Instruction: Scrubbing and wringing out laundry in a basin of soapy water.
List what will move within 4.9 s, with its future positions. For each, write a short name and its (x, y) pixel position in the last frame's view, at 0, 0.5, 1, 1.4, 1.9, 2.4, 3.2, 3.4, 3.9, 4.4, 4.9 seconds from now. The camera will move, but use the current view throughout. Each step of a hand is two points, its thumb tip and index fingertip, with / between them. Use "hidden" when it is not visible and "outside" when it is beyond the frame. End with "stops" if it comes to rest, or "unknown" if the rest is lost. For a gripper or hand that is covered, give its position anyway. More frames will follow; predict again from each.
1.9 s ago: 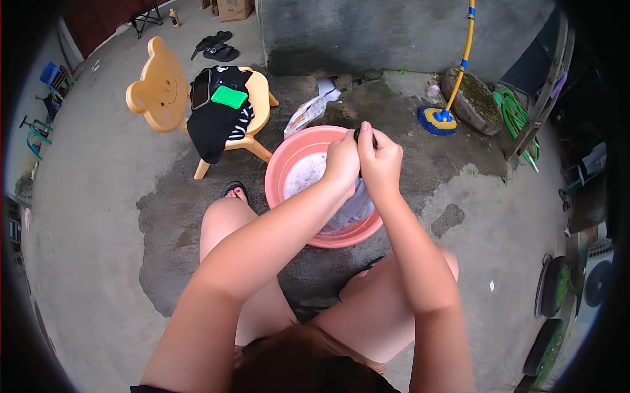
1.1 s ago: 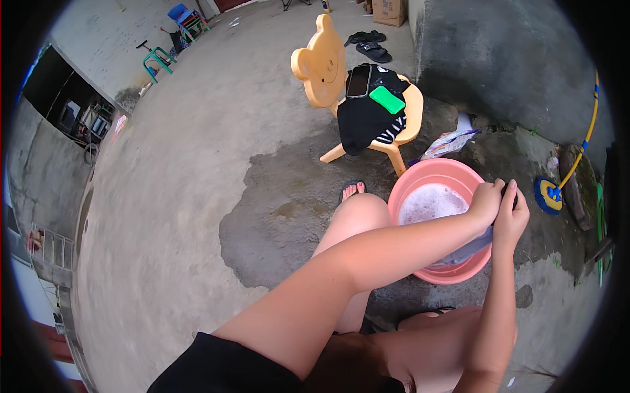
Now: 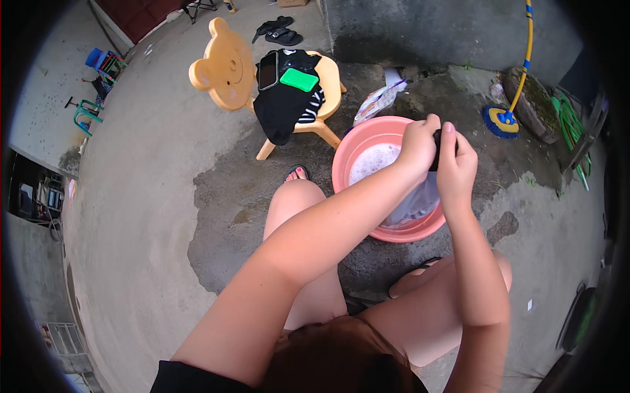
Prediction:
light blue and black shirt: (421, 195) (420, 198) (431, 172) (423, 183) (447, 156) (463, 150) (434, 195) (432, 191) (421, 169) (388, 157) (403, 167)
left hand: (435, 118)/(441, 134) (436, 125)/(447, 140) (434, 107)/(446, 124) (440, 112)/(444, 126) (457, 179)/(452, 167) (463, 164)/(452, 163) (465, 157)/(459, 158) (465, 158)/(455, 159) (460, 130)/(445, 142) (431, 112)/(417, 116) (451, 125)/(438, 126)
right hand: (447, 126)/(438, 140) (441, 121)/(436, 139) (456, 114)/(441, 124) (410, 161)/(405, 151) (459, 116)/(455, 106) (496, 103)/(477, 106) (463, 126)/(457, 129) (470, 120)/(462, 120) (421, 209)/(424, 177) (377, 177)/(382, 159) (390, 189)/(393, 173)

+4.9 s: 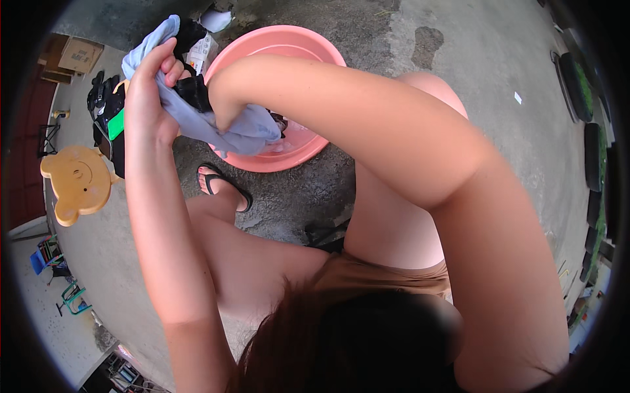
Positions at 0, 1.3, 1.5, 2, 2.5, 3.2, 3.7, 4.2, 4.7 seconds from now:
light blue and black shirt: (197, 116) (176, 110) (166, 78) (188, 59) (216, 74) (206, 81) (184, 76) (182, 70) (201, 75)
left hand: (171, 39)/(161, 59) (137, 56)/(140, 74) (119, 46)/(142, 42) (226, 69)/(224, 33) (247, 45)/(242, 45) (197, 24)/(204, 40) (191, 87)/(165, 54) (214, 71)/(198, 45) (226, 60)/(199, 40)
right hand: (223, 137)/(220, 118) (194, 148)/(188, 118) (169, 101)/(161, 78) (133, 31)/(145, 39) (159, 1)/(182, 17) (197, 123)/(190, 88) (170, 65)/(176, 56) (128, 49)/(133, 54) (141, 39)/(154, 45)

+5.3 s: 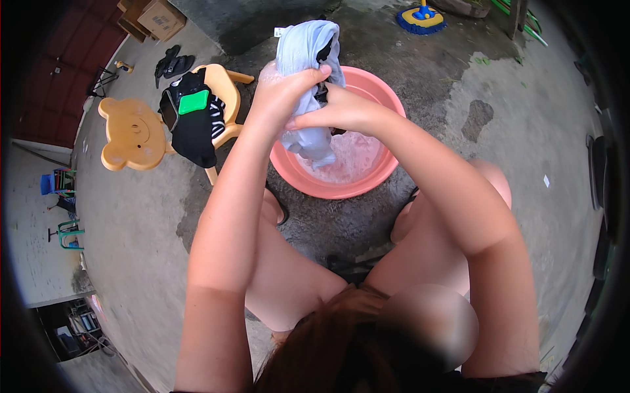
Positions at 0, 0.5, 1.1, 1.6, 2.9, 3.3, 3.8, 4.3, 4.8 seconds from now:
light blue and black shirt: (310, 98) (319, 89) (329, 89) (337, 83) (338, 64) (334, 63) (332, 77) (335, 80) (343, 79)
left hand: (323, 73)/(317, 63) (309, 55)/(317, 62) (352, 110)/(343, 84) (365, 102)/(346, 71) (281, 68)/(312, 54) (333, 100)/(337, 79) (354, 96)/(349, 91) (344, 90)/(346, 98) (331, 117)/(332, 101)
right hand: (291, 136)/(291, 104) (282, 93)/(284, 70) (305, 40)/(302, 47) (308, 37)/(306, 50) (307, 68)/(305, 54) (300, 71)/(301, 67) (303, 58)/(302, 61) (313, 45)/(310, 54) (315, 46)/(322, 63)

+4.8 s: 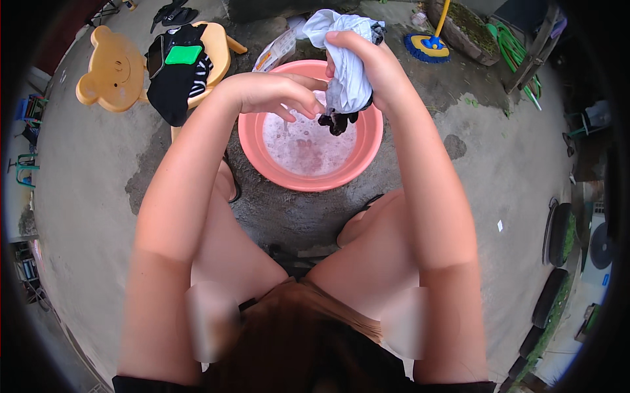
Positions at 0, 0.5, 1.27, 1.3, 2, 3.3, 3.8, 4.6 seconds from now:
light blue and black shirt: (346, 74) (339, 87) (314, 116) (315, 113) (347, 96) (314, 146) (295, 110) (287, 114)
left hand: (321, 106)/(323, 93) (338, 102)/(333, 86) (314, 58)/(318, 65) (310, 54)/(316, 62) (322, 83)/(323, 88) (319, 94)/(325, 98) (296, 77)/(315, 72) (276, 73)/(284, 75)
right hand: (333, 35)/(331, 53) (333, 75)/(336, 94) (322, 124)/(334, 119) (323, 114)/(331, 111) (382, 56)/(379, 59) (316, 130)/(312, 115) (338, 108)/(331, 84) (315, 121)/(316, 123)

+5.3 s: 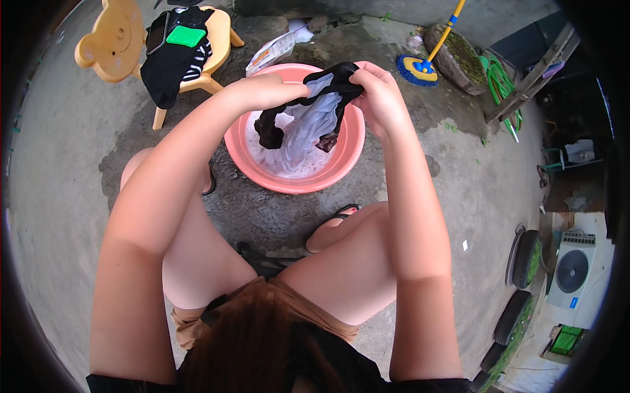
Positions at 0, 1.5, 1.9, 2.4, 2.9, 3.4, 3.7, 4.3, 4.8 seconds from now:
light blue and black shirt: (310, 118) (311, 105) (290, 130) (280, 143) (290, 127) (290, 131) (282, 136) (292, 136) (305, 107)
left hand: (305, 96)/(281, 97) (270, 54)/(272, 52) (271, 135)/(268, 133) (261, 170)/(263, 166) (259, 137)/(260, 141) (270, 127)/(269, 133) (273, 168)/(265, 167) (253, 120)/(251, 123) (277, 39)/(265, 36)
right hand: (349, 75)/(343, 72) (378, 62)/(376, 59) (309, 148)/(306, 145) (294, 178)/(291, 179) (325, 146)/(324, 144) (315, 137)/(310, 142) (291, 170)/(295, 171) (326, 131)/(326, 139) (365, 95)/(387, 72)

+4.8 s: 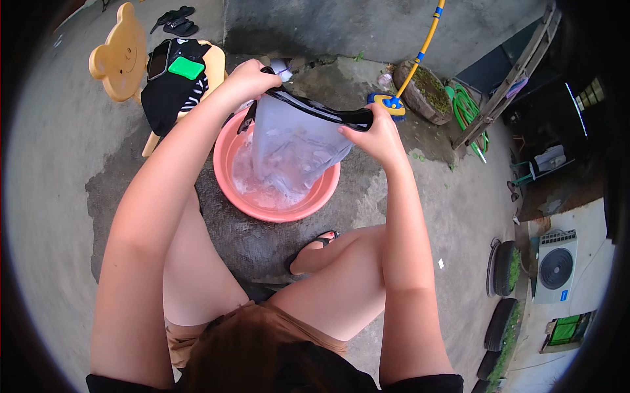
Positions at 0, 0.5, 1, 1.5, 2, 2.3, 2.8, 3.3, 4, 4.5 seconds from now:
light blue and black shirt: (295, 142) (290, 150) (301, 151) (294, 154) (304, 142) (311, 162) (291, 165) (293, 168) (289, 167) (278, 172)
left hand: (275, 82)/(264, 78) (268, 104)/(261, 99) (291, 127)/(293, 85) (278, 123)/(273, 123) (299, 80)/(310, 88) (318, 93)/(329, 106) (299, 94)/(312, 104) (302, 94)/(314, 105) (295, 92)/(309, 104) (283, 100)/(295, 110)
right hand: (345, 132)/(363, 112) (340, 133)/(338, 133) (351, 119)/(352, 114) (327, 152)/(325, 147) (316, 105)/(319, 105) (320, 88)/(326, 106) (298, 98)/(306, 117) (303, 98)/(308, 117) (303, 99)/(302, 115) (291, 111)/(292, 131)

